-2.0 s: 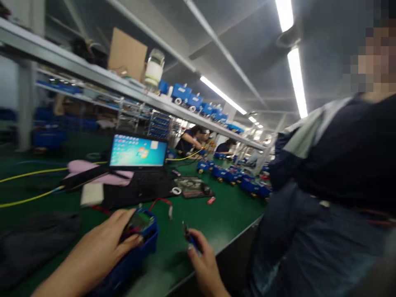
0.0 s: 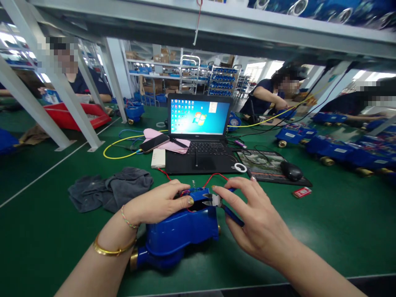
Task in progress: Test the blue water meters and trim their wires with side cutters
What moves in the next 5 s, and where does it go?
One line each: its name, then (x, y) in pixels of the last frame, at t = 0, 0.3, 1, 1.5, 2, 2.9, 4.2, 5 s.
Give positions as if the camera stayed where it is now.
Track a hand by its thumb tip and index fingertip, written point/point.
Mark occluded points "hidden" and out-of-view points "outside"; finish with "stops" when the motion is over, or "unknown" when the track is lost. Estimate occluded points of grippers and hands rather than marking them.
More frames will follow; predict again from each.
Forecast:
blue water meter: (181, 227) (180, 227) (182, 237) (184, 241) (188, 242) (188, 240) (189, 246) (186, 238)
blue-handled side cutters: (223, 205) (225, 209) (215, 215) (217, 219) (217, 221) (218, 217) (220, 220) (224, 221)
left hand: (196, 198)/(192, 204) (195, 199)/(191, 201) (198, 219)/(192, 204) (206, 215)/(191, 211) (205, 214)/(192, 211) (206, 214)/(191, 211) (207, 217)/(194, 211) (209, 221)/(194, 207)
right hand: (231, 210)/(214, 191) (235, 216)/(221, 199) (228, 233)/(218, 215) (236, 233)/(224, 225) (240, 229)/(227, 228) (231, 234)/(222, 228) (239, 229)/(227, 230) (230, 238)/(225, 239)

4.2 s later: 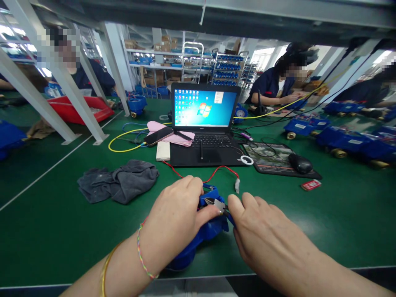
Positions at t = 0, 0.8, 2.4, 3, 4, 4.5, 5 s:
blue water meter: (195, 235) (192, 228) (183, 215) (203, 222) (204, 241) (210, 248) (216, 249)
blue-handled side cutters: (226, 211) (229, 211) (100, 174) stops
red test cable with connector: (216, 170) (216, 170) (215, 167) (221, 174) (214, 181) (216, 181) (225, 184)
right hand: (247, 220)/(235, 220) (238, 228)/(233, 229) (233, 183)/(233, 182) (238, 185)/(235, 182) (239, 189)/(236, 185) (241, 188)/(238, 184) (256, 262)/(253, 247)

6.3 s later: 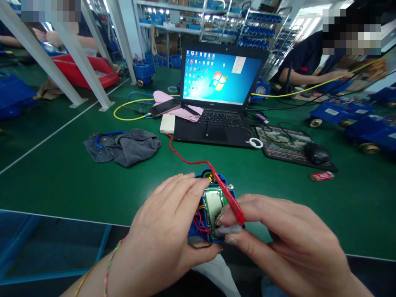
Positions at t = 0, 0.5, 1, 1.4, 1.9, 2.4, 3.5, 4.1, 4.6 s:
red test cable with connector: (208, 163) (206, 163) (204, 164) (201, 167) (198, 167) hidden (200, 162) (192, 169) (193, 168)
left hand: (213, 232)/(211, 187) (212, 233)/(210, 186) (212, 233)/(211, 187) (209, 230)/(212, 191) (211, 231)/(210, 189) (206, 232)/(209, 189) (206, 226)/(210, 190) (210, 233)/(208, 198) (212, 233)/(209, 196)
right hand: (230, 227)/(225, 228) (229, 226)/(226, 225) (227, 232)/(219, 231) stops

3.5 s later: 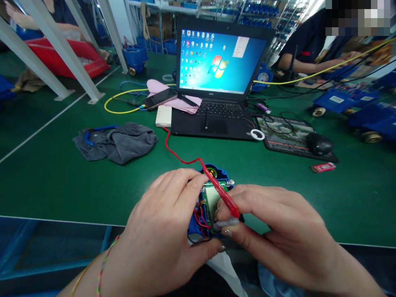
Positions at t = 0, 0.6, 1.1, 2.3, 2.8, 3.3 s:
blue water meter: (203, 205) (201, 210) (201, 210) hidden hidden (200, 196)
red test cable with connector: (200, 160) (192, 167) (192, 166) hidden hidden hidden
left hand: (207, 228)/(211, 190) (213, 235)/(209, 199) (215, 235)/(210, 196) unknown

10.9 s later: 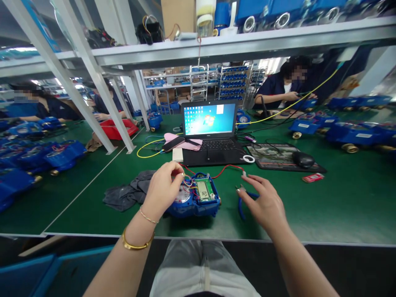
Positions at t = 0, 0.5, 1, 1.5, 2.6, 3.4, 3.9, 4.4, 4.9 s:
blue-handled side cutters: (242, 196) (258, 200) stops
left hand: (180, 174)/(182, 175) (180, 178)/(186, 178) (180, 180)/(183, 179) (182, 183)/(184, 179) (185, 178)/(187, 181) (187, 184)/(189, 184) (192, 183)/(193, 186) stops
right hand: (239, 189)/(242, 179) (195, 177)/(194, 179) (194, 177)/(192, 179) (195, 178)/(192, 179) (195, 180)/(194, 184) (196, 181)/(193, 182) (197, 179)/(196, 182) (196, 177)/(196, 179) (198, 174)/(197, 177)

